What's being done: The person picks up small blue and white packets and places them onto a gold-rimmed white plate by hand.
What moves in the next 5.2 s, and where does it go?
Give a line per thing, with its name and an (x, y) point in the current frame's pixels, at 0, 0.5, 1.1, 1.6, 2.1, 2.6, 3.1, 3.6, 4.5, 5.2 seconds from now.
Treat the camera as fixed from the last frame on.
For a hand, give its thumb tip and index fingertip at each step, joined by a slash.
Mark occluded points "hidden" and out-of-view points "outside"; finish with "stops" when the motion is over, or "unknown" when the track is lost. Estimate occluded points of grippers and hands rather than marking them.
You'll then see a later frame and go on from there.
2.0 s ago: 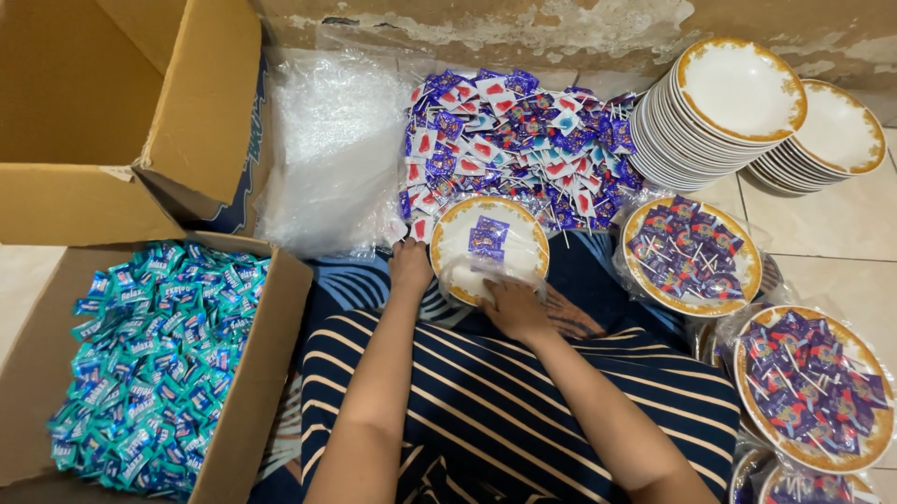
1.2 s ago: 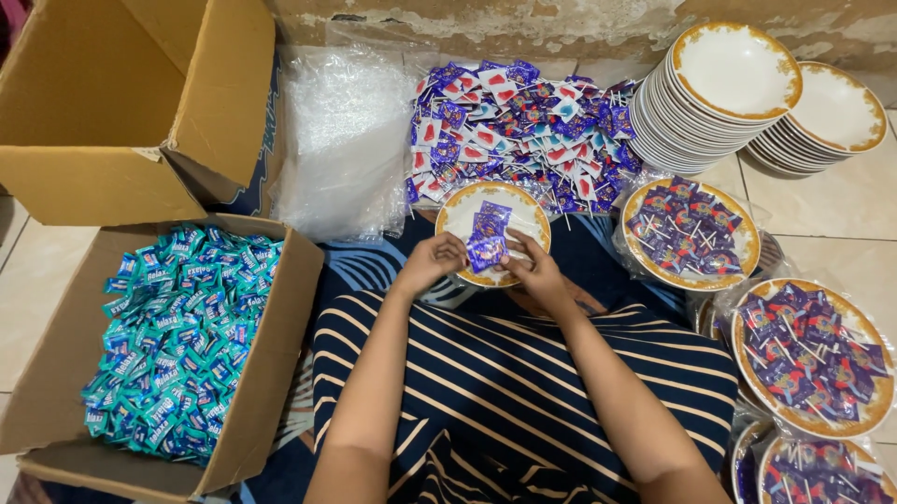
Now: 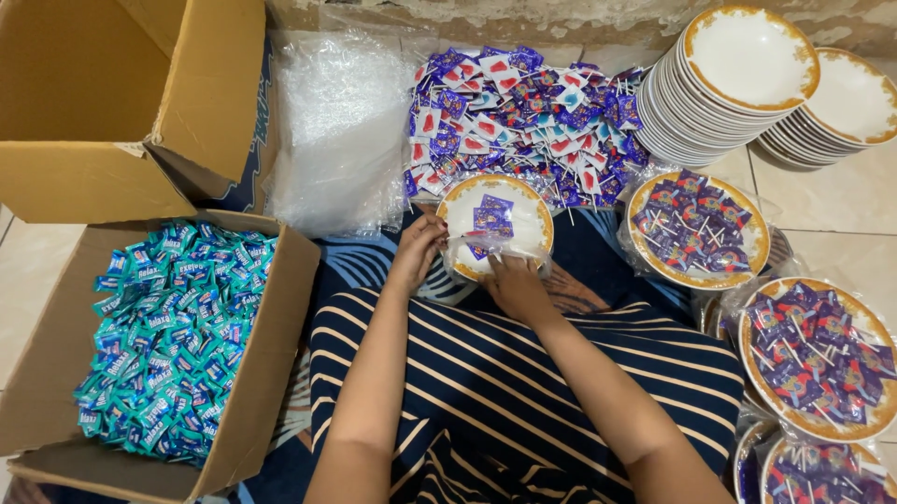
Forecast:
purple and white lollipop packet: (474, 239) (484, 256) (507, 251) hidden hidden hidden hidden hidden hidden hidden
purple and white lollipop packet: hidden hidden hidden hidden (420, 195) (418, 196) (488, 208) (507, 270) hidden hidden
purple and white lollipop packet: hidden hidden hidden hidden hidden hidden hidden hidden (426, 177) (469, 190)
left hand: (445, 226)/(444, 224) (461, 241)/(461, 246) (437, 232)/(439, 231) (432, 225)/(434, 200) (427, 230)/(433, 230) (428, 232)/(425, 215) (455, 230)/(463, 215) (455, 234)/(465, 224) (446, 192)/(438, 185) (444, 205)/(456, 195)
right hand: (482, 278)/(489, 255) (498, 251)/(509, 224) (502, 280)/(503, 251) (481, 280)/(487, 257) (483, 271)/(493, 255) (485, 274)/(492, 259) (519, 235)/(510, 233) (509, 263)/(504, 259) (482, 282)/(489, 261) (515, 248)/(514, 234)

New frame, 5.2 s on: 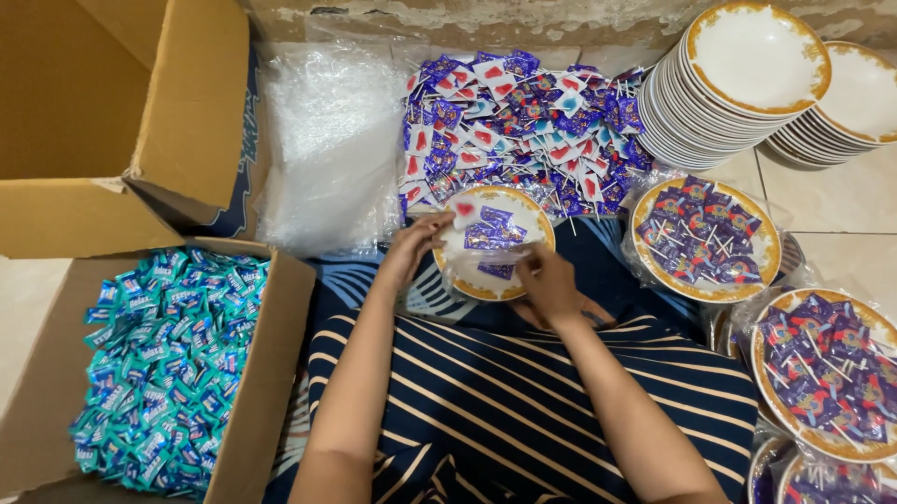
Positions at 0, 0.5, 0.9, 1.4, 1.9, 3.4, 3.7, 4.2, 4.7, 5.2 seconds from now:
purple and white lollipop packet: (464, 210) (480, 255) (478, 281) (487, 265) hidden hidden hidden hidden hidden hidden
purple and white lollipop packet: hidden hidden hidden hidden (413, 197) (480, 290) (488, 291) (486, 275) hidden hidden
left hand: (438, 227)/(451, 215) (425, 239)/(462, 247) (422, 230)/(433, 218) (437, 236)/(435, 220) (419, 227)/(422, 211) (477, 280)/(467, 269) (453, 254)/(445, 252) (442, 232)/(426, 214) (448, 201)/(420, 178) (426, 189)/(420, 183)
right hand: (514, 268)/(513, 252) (497, 273)/(496, 248) (506, 294)/(495, 293) (497, 287)/(490, 272) (497, 279)/(498, 270) (493, 318)/(491, 291) (505, 313)/(506, 306) (488, 285)/(497, 275) stops

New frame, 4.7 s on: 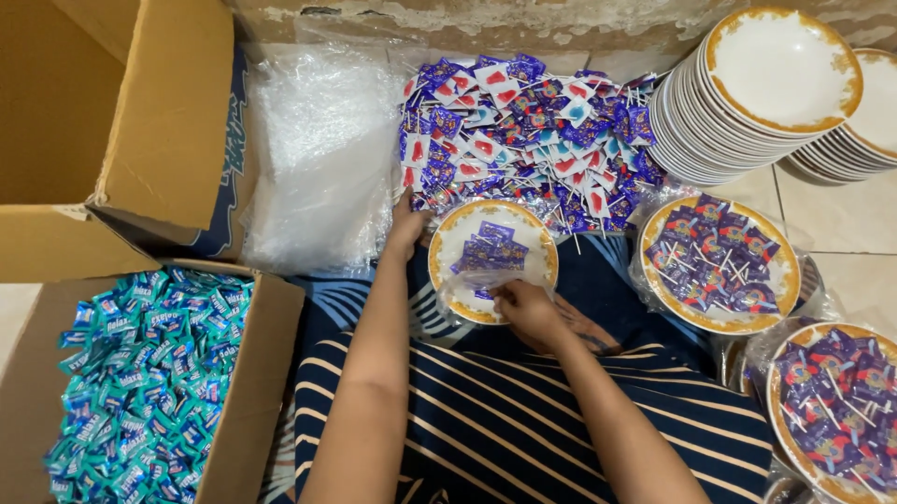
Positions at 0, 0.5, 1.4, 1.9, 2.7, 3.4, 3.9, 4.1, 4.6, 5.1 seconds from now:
purple and white lollipop packet: (411, 178) (414, 183) (475, 302) (485, 301) hidden hidden hidden hidden hidden hidden
purple and white lollipop packet: (596, 202) (596, 202) (596, 202) (596, 202) (596, 202) (596, 212) (580, 238) (574, 219) (477, 279) (479, 282)
left hand: (440, 213)/(412, 186) (417, 200)/(412, 191) (458, 299)/(458, 288) (453, 296)/(450, 277) (455, 283)/(451, 275) (462, 290)/(449, 273) (462, 302)/(450, 284) (458, 306)/(461, 300) (449, 300)/(468, 267) (443, 277)/(448, 261)
right hand: (494, 302)/(496, 294) (487, 303)/(490, 297) (507, 313)/(501, 311) (507, 325)/(495, 324) (537, 254)/(532, 254) (574, 252)/(578, 237) (587, 269)/(595, 262) (569, 261)/(571, 245) (495, 312)/(489, 303) (489, 290)/(496, 285)

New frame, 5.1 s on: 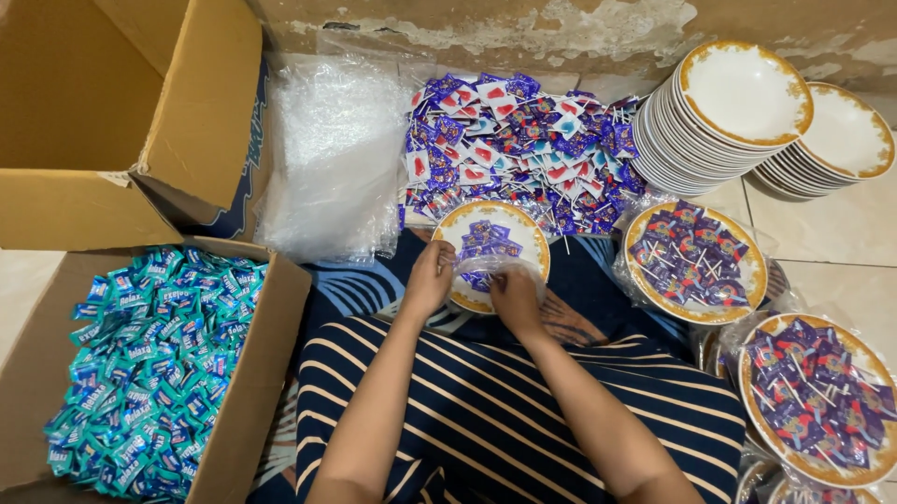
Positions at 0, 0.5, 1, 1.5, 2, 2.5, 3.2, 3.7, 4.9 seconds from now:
purple and white lollipop packet: (418, 167) (418, 167) (419, 159) (454, 247) (490, 295) hidden hidden hidden hidden
purple and white lollipop packet: hidden hidden hidden hidden hidden hidden (432, 197) (420, 173) (435, 221)
purple and white lollipop packet: hidden hidden hidden hidden hidden hidden hidden (496, 169) (531, 207)
left hand: (448, 267)/(453, 252) (442, 220)/(435, 202) (444, 201)/(431, 178) (450, 253)/(445, 227) (444, 267)/(449, 259) (432, 247)/(431, 240) (428, 210)/(419, 197) (419, 184)/(418, 187) (434, 236)/(426, 238)
right hand: (490, 284)/(495, 281) (475, 294)/(469, 293) (479, 288)/(472, 284) (504, 259)/(498, 249) (511, 313)/(509, 310) (497, 299)/(500, 296) (509, 202)/(504, 186) (501, 193)/(501, 180) (529, 221)/(535, 225)

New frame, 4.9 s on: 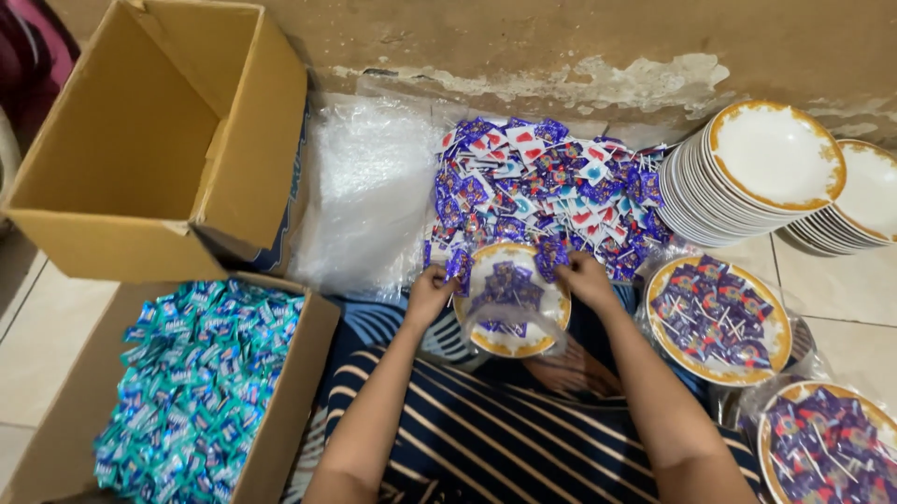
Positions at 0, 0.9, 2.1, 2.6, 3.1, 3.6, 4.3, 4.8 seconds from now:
purple and white lollipop packet: (457, 263) (455, 305) (470, 307) (486, 337) (488, 338) (492, 331) hidden hidden
purple and white lollipop packet: (437, 253) (468, 290) (469, 293) (467, 293) (467, 293) (467, 293) (455, 279) (470, 313)
purple and white lollipop packet: (552, 256) (554, 306) stops
left hand: (455, 278)/(448, 278) (445, 318)/(444, 306) (460, 323)/(460, 309) (485, 346)/(482, 330) (472, 332)/(471, 321) (470, 338)/(471, 327) (465, 311)/(462, 286) (468, 323)/(453, 298)
right hand: (550, 269)/(555, 272) (536, 360)/(533, 362) (516, 330)/(509, 336) (495, 342)/(496, 339) (499, 365)/(495, 366) (508, 347)/(507, 340) (511, 347)/(508, 350) (512, 350)/(503, 347)

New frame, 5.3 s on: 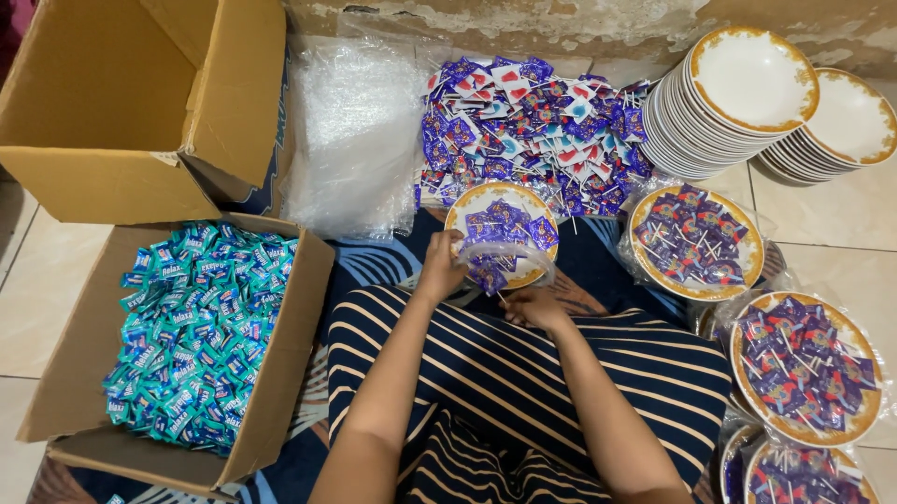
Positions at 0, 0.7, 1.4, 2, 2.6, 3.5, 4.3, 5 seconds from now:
purple and white lollipop packet: (542, 232) (542, 232) (542, 230) (541, 245) (475, 248) hidden hidden hidden
left hand: (464, 266)/(461, 236) (465, 263)/(466, 252) (457, 259)/(461, 249) (464, 254)/(465, 249) (469, 262)/(467, 253) (442, 243)/(446, 243) (439, 235)/(443, 235) (464, 233)/(463, 231)
right hand: (507, 302)/(505, 298) (492, 256)/(494, 259) (541, 228)/(567, 236) (534, 254)/(542, 239) (473, 283)/(477, 273) (517, 285)/(523, 280) (573, 233)/(568, 230) (588, 225)/(586, 226)

